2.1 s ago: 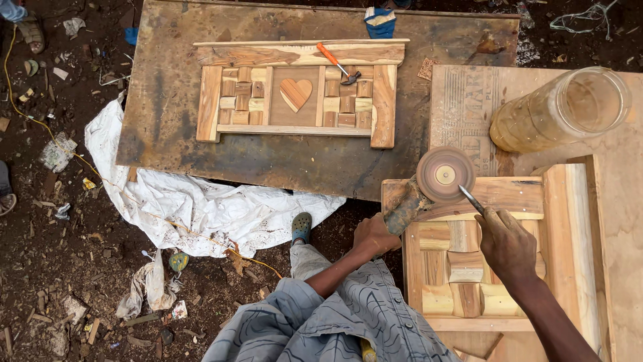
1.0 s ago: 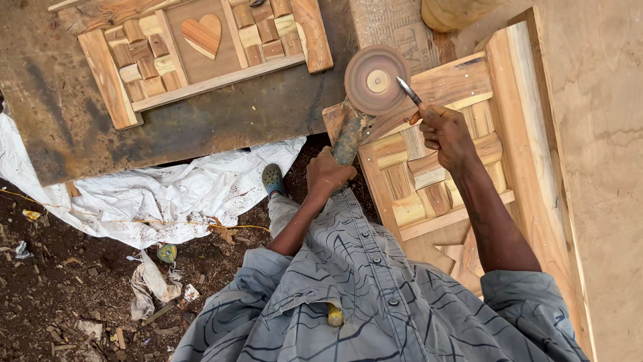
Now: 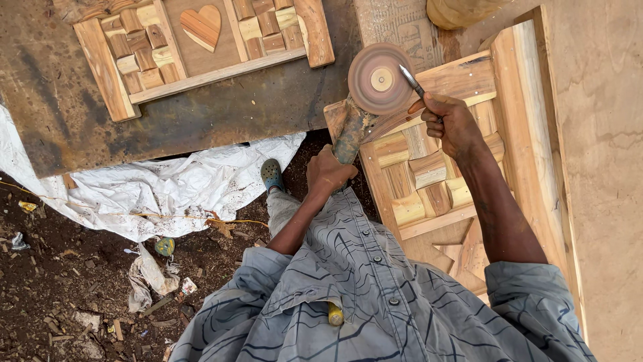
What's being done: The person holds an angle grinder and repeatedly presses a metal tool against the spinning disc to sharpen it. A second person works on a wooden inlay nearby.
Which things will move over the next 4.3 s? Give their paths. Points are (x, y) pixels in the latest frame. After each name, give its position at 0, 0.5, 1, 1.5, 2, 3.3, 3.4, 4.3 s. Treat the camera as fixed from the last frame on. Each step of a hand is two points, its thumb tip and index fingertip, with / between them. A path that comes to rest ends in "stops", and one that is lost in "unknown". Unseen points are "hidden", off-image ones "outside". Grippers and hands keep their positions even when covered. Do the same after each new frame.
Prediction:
pointed metal carving tool: (416, 85) (416, 86) (414, 87) (415, 90) (418, 95) (419, 101) stops
right hand: (427, 90)/(422, 109) (424, 94)/(421, 106) (421, 96)/(424, 103) (421, 100)/(426, 108) (424, 107)/(430, 107) (431, 118)/(434, 103) (429, 119)/(433, 103) (431, 105)/(420, 126)

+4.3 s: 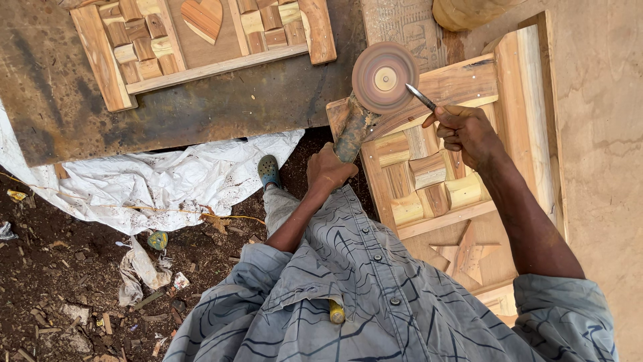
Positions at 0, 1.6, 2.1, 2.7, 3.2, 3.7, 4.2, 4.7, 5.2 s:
pointed metal carving tool: (425, 101) (445, 114) (524, 50) outside (476, 69) (431, 79) (427, 79) (428, 90) (441, 96)
right hand: (439, 105)/(427, 126) (463, 110)/(453, 137) unknown

